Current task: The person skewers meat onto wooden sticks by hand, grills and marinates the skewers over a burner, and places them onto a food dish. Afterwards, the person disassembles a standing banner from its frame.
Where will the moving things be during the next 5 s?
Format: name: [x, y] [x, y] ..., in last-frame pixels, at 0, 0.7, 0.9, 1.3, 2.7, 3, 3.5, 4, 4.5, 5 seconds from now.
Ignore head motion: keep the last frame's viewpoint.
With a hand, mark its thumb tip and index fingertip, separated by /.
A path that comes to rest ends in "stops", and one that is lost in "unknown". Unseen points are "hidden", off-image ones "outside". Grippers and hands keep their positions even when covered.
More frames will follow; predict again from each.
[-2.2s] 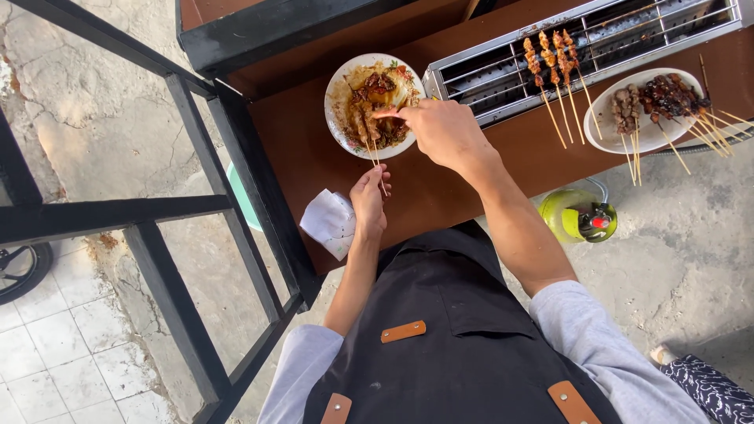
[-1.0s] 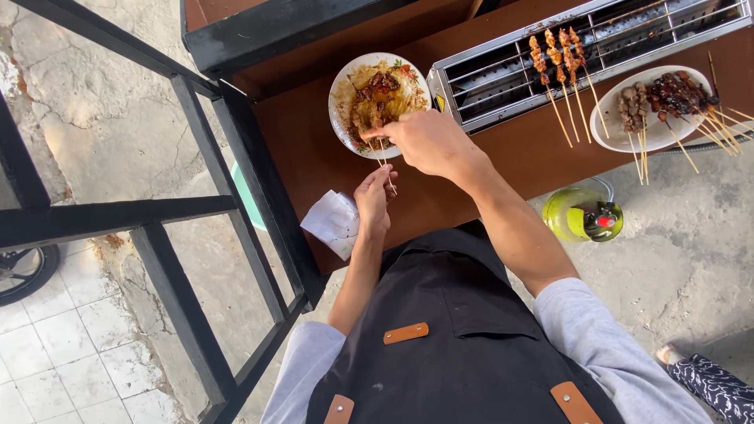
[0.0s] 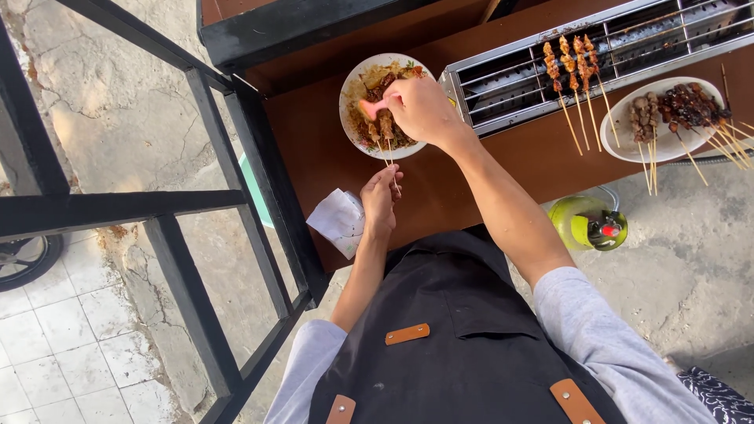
pink basting brush: [377, 106] [387, 103] [395, 113] [396, 121] [408, 109] [406, 143] [400, 131] [417, 105] [415, 139] [416, 147]
pair of meat skewers: [384, 134] [385, 134] [386, 139] [387, 140] [385, 140] [383, 143] [384, 145] [386, 131] [381, 111] [508, 92]
left hand: [390, 169]/[397, 167] [391, 167]/[398, 167] [393, 165]/[399, 166] [391, 167]/[397, 166] [388, 164]/[396, 165] [387, 167]/[393, 167] [389, 166]/[395, 166] [389, 167]/[396, 167] [396, 157]/[402, 156] [502, 153]/[508, 149]
right hand: [392, 98]/[386, 100] [400, 95]/[397, 100] [406, 100]/[402, 103] [410, 106]/[408, 109] [427, 119]/[423, 118] [426, 142]/[422, 141] [417, 130]/[413, 127] [434, 118]/[432, 116] [426, 175]/[431, 151] [505, 180]/[505, 174]

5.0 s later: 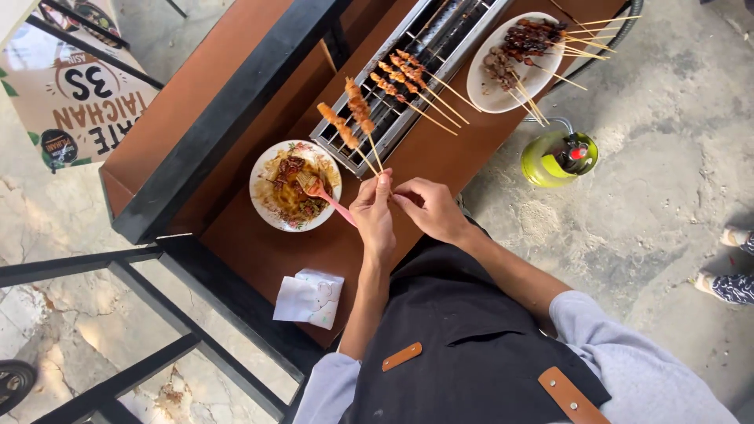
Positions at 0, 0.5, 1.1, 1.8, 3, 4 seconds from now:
pair of meat skewers: [356, 132] [455, 56] [458, 37] [444, 56] [448, 52] [458, 53]
left hand: [383, 178]/[389, 171] [478, 109]/[483, 105] [495, 86]/[491, 76] [507, 102]/[486, 89] [498, 102]/[475, 95] [439, 158]/[432, 145]
right hand: [396, 198]/[396, 192] [488, 127]/[481, 123] [502, 86]/[493, 86] [484, 96]/[478, 101] [492, 81]/[488, 83] [476, 102]/[473, 93]

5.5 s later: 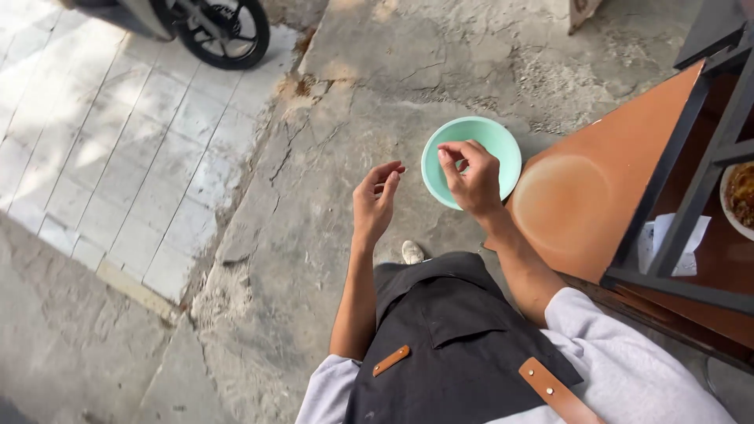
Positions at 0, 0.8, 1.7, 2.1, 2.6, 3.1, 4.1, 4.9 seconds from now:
printed banner on black X-frame stand: [583, 12] [583, 12] [583, 12] [583, 12] outside outside outside outside
left hand: [395, 174]/[398, 164] outside outside outside outside outside outside outside
right hand: [442, 152]/[441, 148] outside outside outside outside outside outside outside

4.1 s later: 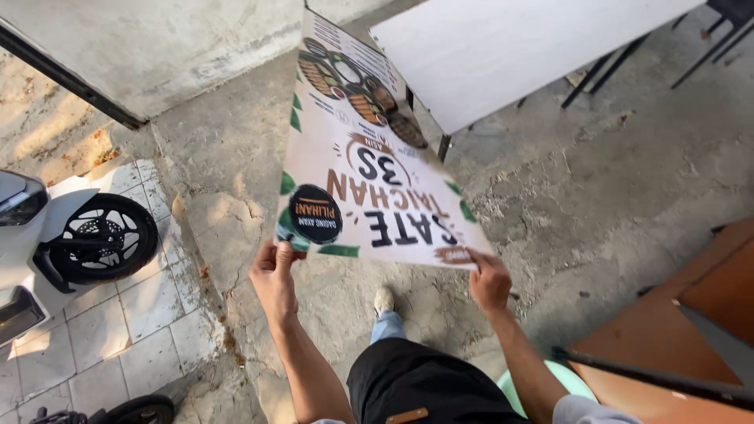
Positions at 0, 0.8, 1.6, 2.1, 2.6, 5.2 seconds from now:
printed banner on black X-frame stand: [368, 153] [455, 340] outside outside outside outside
left hand: [287, 245]/[291, 242] outside/[295, 411] outside unknown
right hand: [478, 268]/[471, 249] outside [735, 334]/[716, 312] outside [753, 347]/[740, 337] unknown

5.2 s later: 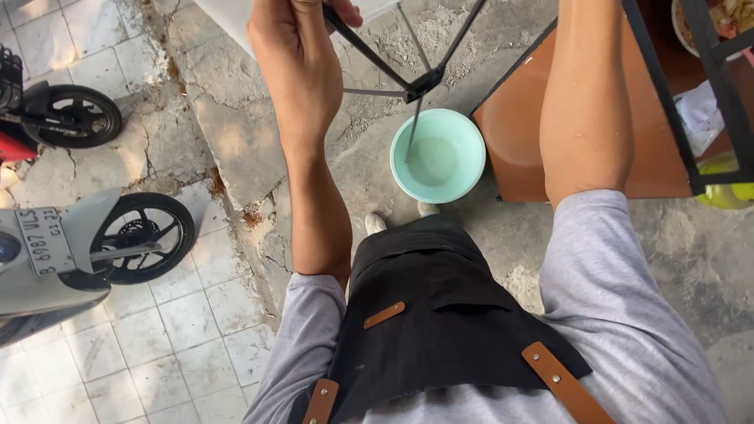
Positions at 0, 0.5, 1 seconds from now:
printed banner on black X-frame stand: [377, 29] [470, 45] [482, 80]
left hand: outside [511, 83]/[517, 89] [566, 133]/[564, 137]

